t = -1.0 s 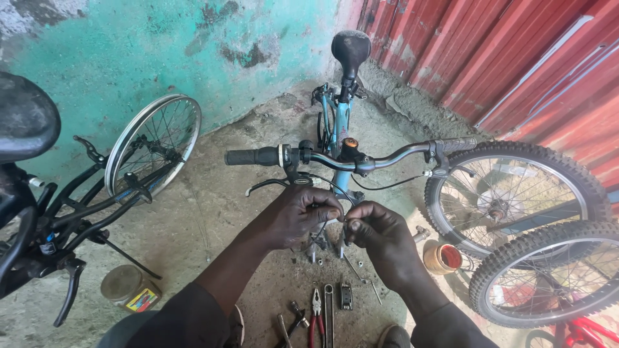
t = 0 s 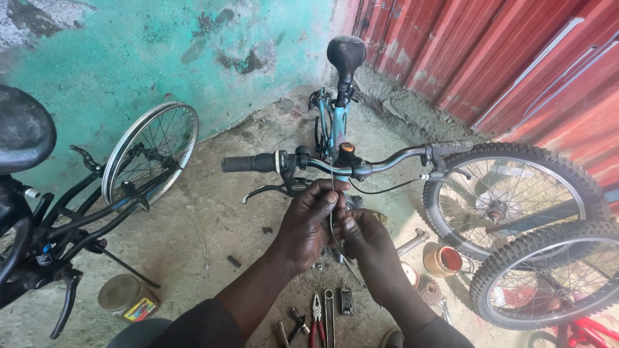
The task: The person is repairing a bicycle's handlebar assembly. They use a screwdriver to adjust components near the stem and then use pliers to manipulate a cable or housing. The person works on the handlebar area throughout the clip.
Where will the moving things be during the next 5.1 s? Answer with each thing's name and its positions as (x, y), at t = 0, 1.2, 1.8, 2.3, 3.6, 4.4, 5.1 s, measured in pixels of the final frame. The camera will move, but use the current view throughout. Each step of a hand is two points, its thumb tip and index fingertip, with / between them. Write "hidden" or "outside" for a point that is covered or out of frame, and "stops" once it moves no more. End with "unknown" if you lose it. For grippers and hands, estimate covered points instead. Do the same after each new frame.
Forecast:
brake cable with black housing and metal guide tube: (334, 235) (371, 236) (404, 219) (408, 231) (435, 207) (340, 218) (338, 217)
left hand: (337, 196)/(345, 189) (357, 226)/(380, 227) (379, 242)/(370, 254) (380, 263)/(357, 281) (352, 240)/(349, 268) (319, 184)/(333, 187) (345, 204)/(346, 195)
right hand: (343, 222)/(338, 228) (370, 207)/(359, 216) (430, 192)/(423, 190) (441, 192)/(437, 185) (461, 177)/(442, 184) (348, 227)/(349, 241) (352, 218)/(350, 222)

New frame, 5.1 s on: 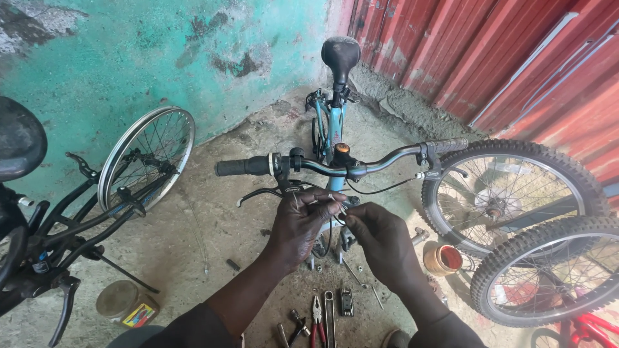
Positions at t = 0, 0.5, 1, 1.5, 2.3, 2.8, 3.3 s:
brake cable with black housing and metal guide tube: (333, 218) (335, 216) (330, 226) (339, 210) (335, 215) (355, 218) (377, 215)
left hand: (339, 206)/(340, 196) (333, 198)/(335, 205) (334, 202)/(331, 214) (336, 201)/(341, 200) (328, 196)/(331, 205) (344, 207)/(354, 214) (346, 209)/(352, 235)
right hand: (347, 219)/(345, 223) (344, 217)/(340, 225) (333, 228)/(334, 241) (362, 210)/(349, 216) (347, 215)/(341, 228) (348, 223)/(345, 203) (370, 204)/(364, 209)

